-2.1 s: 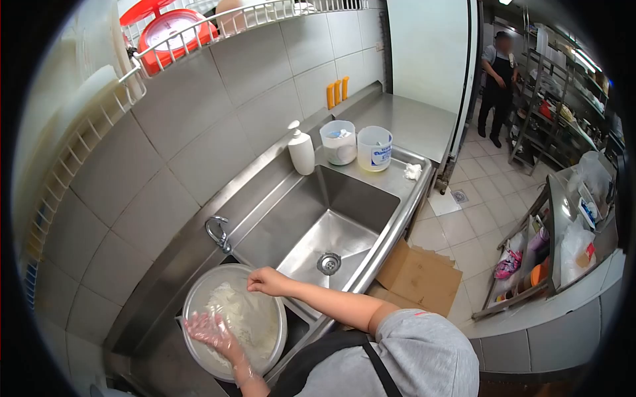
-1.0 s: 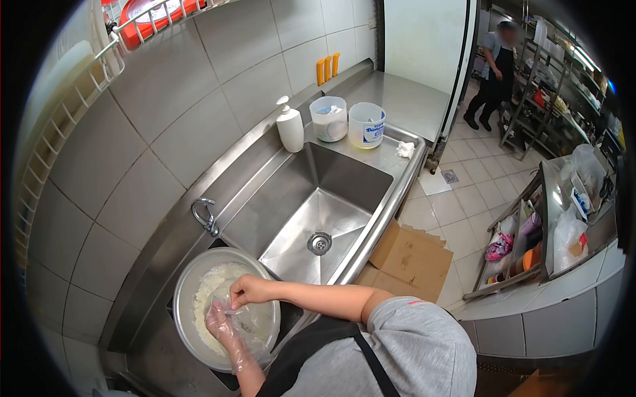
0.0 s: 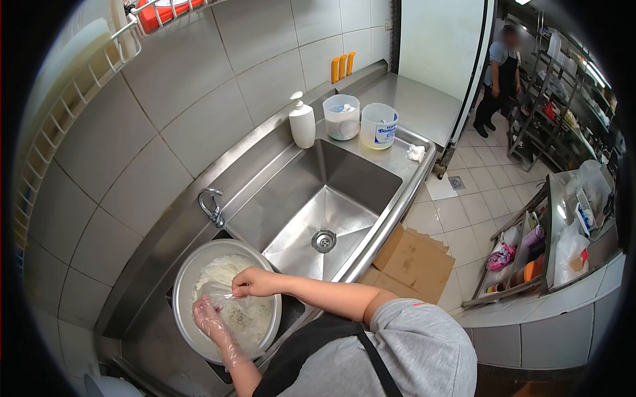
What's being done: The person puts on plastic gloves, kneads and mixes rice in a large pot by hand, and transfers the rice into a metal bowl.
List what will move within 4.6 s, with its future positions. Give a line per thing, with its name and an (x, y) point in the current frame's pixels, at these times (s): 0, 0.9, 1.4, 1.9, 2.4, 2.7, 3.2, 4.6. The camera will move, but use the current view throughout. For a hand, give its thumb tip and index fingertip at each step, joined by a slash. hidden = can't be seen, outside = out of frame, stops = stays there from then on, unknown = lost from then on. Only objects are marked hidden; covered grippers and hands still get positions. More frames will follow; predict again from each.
left hand: (203, 297)/(208, 300) (206, 294)/(210, 301) (228, 305)/(206, 285) (211, 288)/(218, 279) (214, 292)/(193, 289) (233, 289)/(205, 291) (220, 290)/(217, 285) (241, 288)/(236, 288)
right hand: (236, 298)/(238, 295) (240, 299)/(243, 296) (244, 307)/(250, 306) (227, 295)/(226, 293) (234, 256)/(237, 259) (230, 266)/(235, 265) (230, 292)/(235, 283) (234, 278)/(226, 279)

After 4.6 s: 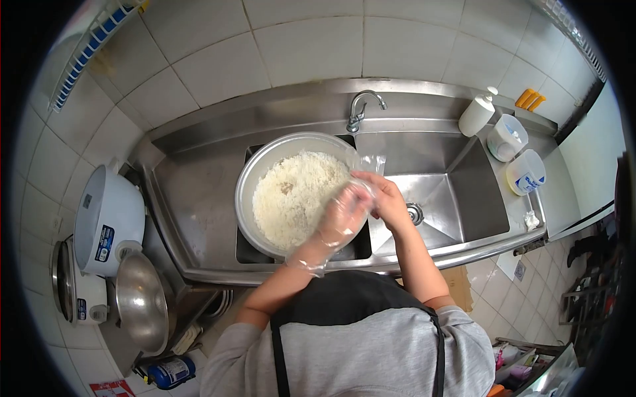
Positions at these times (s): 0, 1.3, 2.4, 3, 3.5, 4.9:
cooked white rice: (296, 197) (296, 197) (308, 200) (312, 206) (311, 203) (299, 209)
left hand: (365, 201)/(363, 198) (372, 205)/(373, 199) (284, 209)/(280, 202) (272, 185)/(265, 192) (271, 175)/(278, 187) (290, 219)/(288, 212)
right hand: (364, 188)/(354, 182) (430, 172)/(384, 150) (335, 181)/(334, 183) (346, 182)/(347, 186) (327, 160)/(333, 165) (294, 206)/(303, 193)

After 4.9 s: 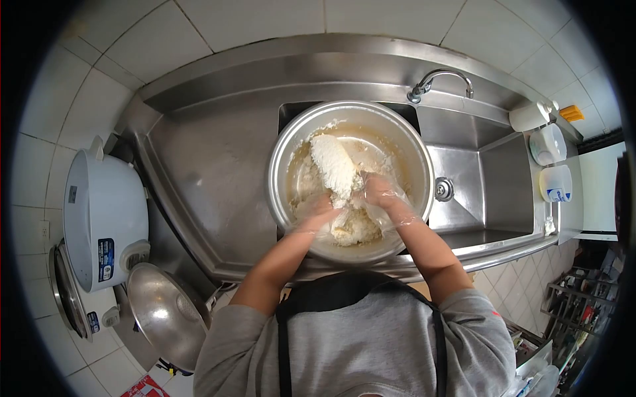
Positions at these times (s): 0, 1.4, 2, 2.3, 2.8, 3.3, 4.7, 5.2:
left hand: (347, 208)/(340, 195) (335, 185)/(321, 175) (334, 161)/(345, 157) (333, 169)/(330, 165) (345, 162)/(313, 143) (339, 175)/(323, 164) (355, 206)/(350, 191) (347, 167)/(341, 173)
right hand: (355, 195)/(362, 175) (343, 177)/(343, 172) (333, 183)/(339, 164) (334, 177)/(348, 171) (328, 200)/(330, 192) (351, 217)/(359, 199) (365, 211)/(366, 205) (355, 187)/(361, 178)

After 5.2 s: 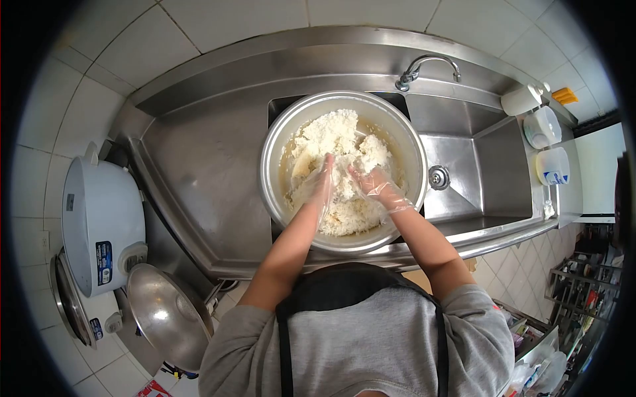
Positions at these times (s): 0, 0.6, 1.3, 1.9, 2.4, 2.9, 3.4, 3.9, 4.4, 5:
cooked white rice: (338, 173) (341, 172) (342, 167) (339, 167) (340, 169) (338, 173) (339, 170) (347, 166) (350, 167) (355, 172)
left hand: (337, 155)/(332, 162) (330, 214)/(337, 187) (346, 186)/(339, 180) (350, 174)/(347, 167) (355, 183)/(352, 173) (331, 181)/(320, 163) (321, 177)/(315, 188) (333, 164)/(337, 171) (327, 173)/(334, 180) (319, 175)/(327, 181)
right hand: (347, 176)/(353, 167) (369, 220)/(363, 194) (356, 185)/(356, 182) (341, 184)/(349, 167) (341, 169)/(343, 156) (354, 165)/(353, 158) (346, 187)/(356, 186) (332, 187)/(337, 161) (334, 204)/(335, 178) (321, 194)/(322, 178)

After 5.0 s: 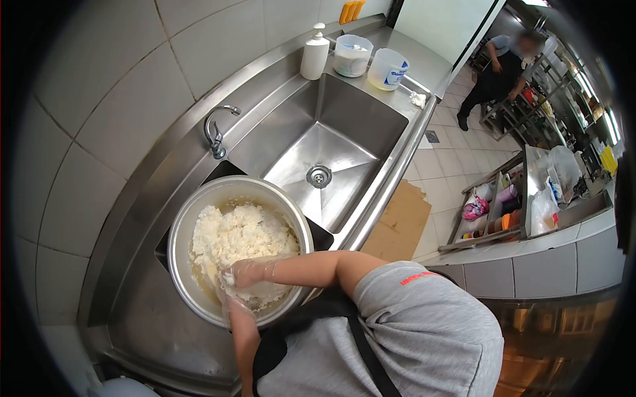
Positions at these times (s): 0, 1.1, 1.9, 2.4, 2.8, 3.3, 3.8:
cooked white rice: (243, 248) (236, 255) (230, 257) (235, 254) (229, 259) stops
left hand: (227, 273)/(238, 270) (246, 278)/(245, 273) (224, 267)/(230, 261) (236, 265)/(243, 263) (217, 269)/(216, 275) (221, 260)/(225, 265) (217, 256)/(221, 247)
right hand: (231, 289)/(224, 277) (268, 276)/(259, 264) (245, 277)/(233, 267) (249, 254)/(246, 249) (248, 257)/(244, 230) (241, 260)/(243, 234) (232, 270)/(223, 252)

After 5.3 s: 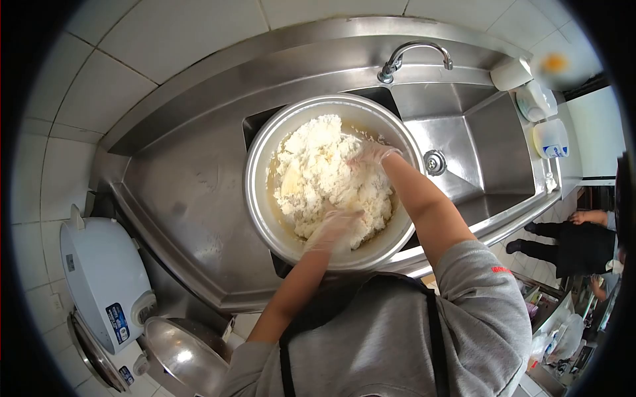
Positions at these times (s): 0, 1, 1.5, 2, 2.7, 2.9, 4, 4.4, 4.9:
cooked white rice: (330, 181) (331, 189) (332, 182) (331, 179) (337, 182) (334, 183) (330, 195) (331, 195) (324, 196)
left hand: (360, 228)/(356, 206) (330, 193)/(330, 194) (332, 194)/(331, 194) (333, 203)/(331, 201) (346, 206)/(348, 191) (340, 205)/(339, 190) (328, 187)/(336, 179) (316, 179)/(323, 171) (346, 204)/(338, 185)
right hand: (351, 162)/(351, 149) (335, 201)/(335, 181) (325, 197)/(332, 193) (352, 209)/(353, 205) (354, 201)/(355, 197) (345, 211)/(339, 198) (337, 213)/(337, 186) (324, 214)/(339, 209) (336, 179)/(355, 145)

